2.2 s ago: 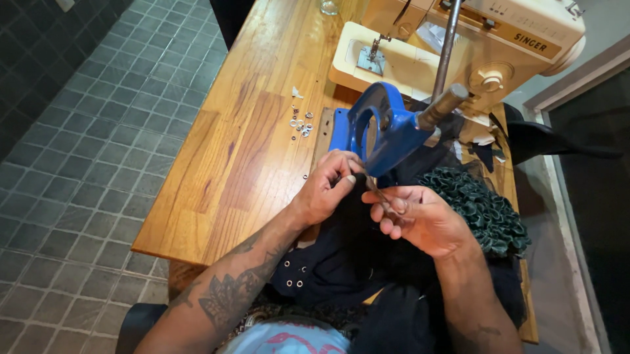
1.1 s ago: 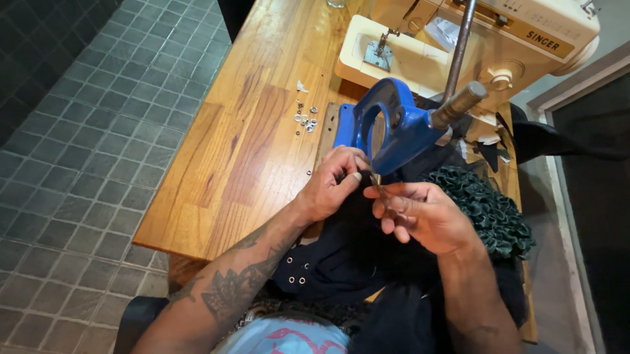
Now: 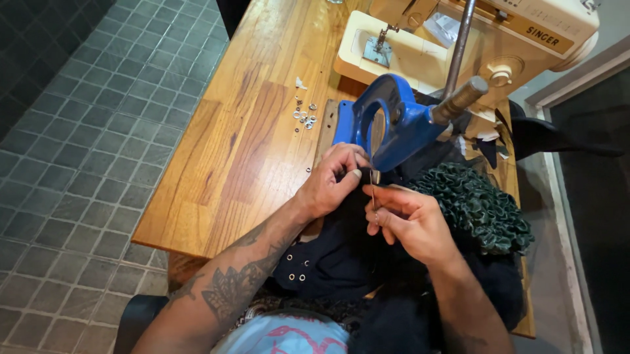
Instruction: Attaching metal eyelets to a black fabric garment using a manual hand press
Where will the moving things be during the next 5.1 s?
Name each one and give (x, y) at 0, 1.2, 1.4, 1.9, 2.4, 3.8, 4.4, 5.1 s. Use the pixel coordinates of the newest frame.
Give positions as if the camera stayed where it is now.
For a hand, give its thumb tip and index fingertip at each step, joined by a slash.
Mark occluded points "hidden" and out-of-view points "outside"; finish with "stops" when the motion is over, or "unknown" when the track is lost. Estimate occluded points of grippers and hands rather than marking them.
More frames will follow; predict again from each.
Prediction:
black fabric garment: (360, 246) (364, 246) (366, 246) (373, 249) stops
small silver scissors: (373, 195) (382, 212) (384, 216) (389, 215) (389, 216) hidden (394, 212) (396, 209)
left hand: (361, 171)/(352, 178) (362, 173)/(369, 164) (367, 175)/(371, 168) (371, 178)/(373, 174) (371, 178)/(376, 172) (369, 173)/(373, 170) (371, 176)/(374, 174) (370, 173)/(377, 163)
right hand: (374, 215)/(369, 188) (371, 185)/(376, 173) (379, 180)/(375, 176) (386, 186)/(376, 178) (384, 176)/(380, 180) (386, 176)/(377, 178) (378, 174)/(377, 177) (383, 179)/(377, 179)

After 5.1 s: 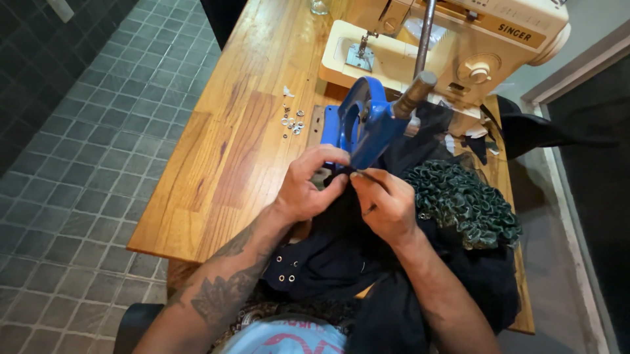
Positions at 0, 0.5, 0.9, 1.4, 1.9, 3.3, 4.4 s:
small silver scissors: (372, 207) (377, 209) (382, 210) (388, 212) (386, 213) (384, 214) hidden
right hand: (358, 179)/(353, 179) (365, 188)/(368, 172) (391, 169)/(379, 159) (376, 174)/(366, 164) (369, 168)/(368, 166) (373, 181)/(367, 167) (380, 190)/(356, 187)

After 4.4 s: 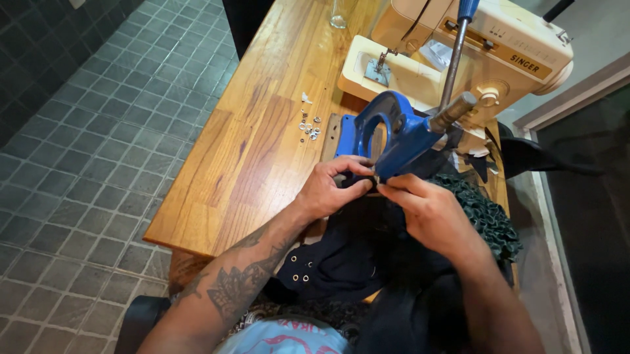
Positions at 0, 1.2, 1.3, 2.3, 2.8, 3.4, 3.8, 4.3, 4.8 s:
black fabric garment: (370, 249) (373, 249) (373, 249) (374, 248) (375, 250) (383, 261) (381, 264) (377, 262) (374, 265)
blue-handled press lever: (459, 43) (459, 43) (459, 43) (459, 43) (463, 44) (572, 105) (598, 178) outside (617, 271)
left hand: (371, 184)/(373, 172) (373, 183)/(373, 181) (373, 182)/(374, 180) (374, 184)/(373, 179) (372, 186)/(370, 182) (373, 190)/(371, 184) (368, 193)/(368, 178) (358, 196)/(358, 185) (366, 211)/(361, 189)
right hand: (403, 195)/(380, 191) (385, 189)/(380, 182) (385, 188)/(380, 179) (395, 122)/(402, 124) outside outside outside (600, 232)/outside (545, 292)/outside

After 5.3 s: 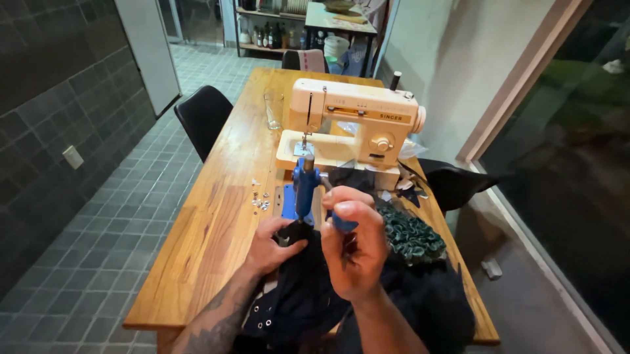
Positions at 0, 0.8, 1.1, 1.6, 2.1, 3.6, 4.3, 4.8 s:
black fabric garment: (317, 285) (329, 278) (323, 278) (322, 276) (336, 267) (322, 272) (313, 266) (327, 279)
blue-handled press lever: (332, 199) (315, 115) (312, 120) (319, 164) stops
left hand: (305, 243)/(297, 230) (297, 236)/(291, 224) (291, 229)/(287, 227) (289, 225)/(287, 224) (295, 228)/(291, 227) (291, 214)/(293, 214) (253, 262)/(265, 265) (250, 297)/(253, 300)
right hand: (332, 226)/(340, 212) (327, 100)/(349, 61) (326, 127)/(332, 109) (351, 161)/(358, 160) (236, 251)/(219, 255) (304, 224)/(303, 221) (338, 242)/(331, 236) (358, 267)/(358, 275)

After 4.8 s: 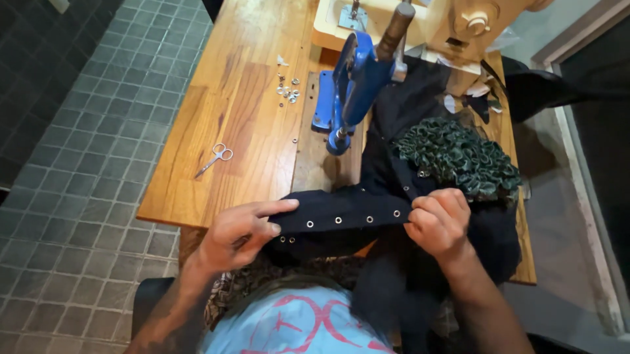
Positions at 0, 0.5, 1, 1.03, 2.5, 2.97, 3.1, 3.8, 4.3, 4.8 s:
black fabric garment: (372, 218) (372, 217) (376, 210) (376, 211) (386, 209) (386, 215) (385, 215) (381, 210) (369, 211) (359, 249)
left hand: (275, 230)/(279, 233) (256, 238)/(266, 239) (245, 277)/(258, 276) (245, 279)/(260, 278) (297, 289)/(305, 279) (339, 306)/(342, 301) (334, 302)/(339, 297) (307, 279)/(317, 274) (302, 280)/(309, 269) (298, 223)/(292, 206)
right hand: (412, 206)/(408, 214) (401, 222)/(403, 228) (413, 192)/(409, 191) (415, 191)/(412, 192) (451, 185)/(448, 184) (455, 177)/(450, 179) (452, 173)/(451, 180) (441, 180)/(435, 180) (400, 202)/(388, 190) (324, 223)/(321, 222)

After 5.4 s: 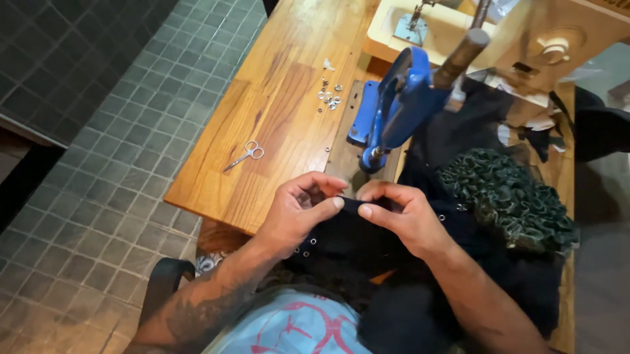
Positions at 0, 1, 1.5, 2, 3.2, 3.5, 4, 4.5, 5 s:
black fabric garment: (382, 246) (383, 249) (386, 255) (424, 228) (428, 232) (429, 231) stops
left hand: (342, 203)/(342, 183) (352, 205)/(348, 196) (331, 174)/(332, 169) (335, 105)/(334, 101) (380, 148)/(387, 145) (381, 147)/(387, 144) (378, 151)/(385, 144) (380, 152)/(387, 143) (359, 188)/(359, 177)

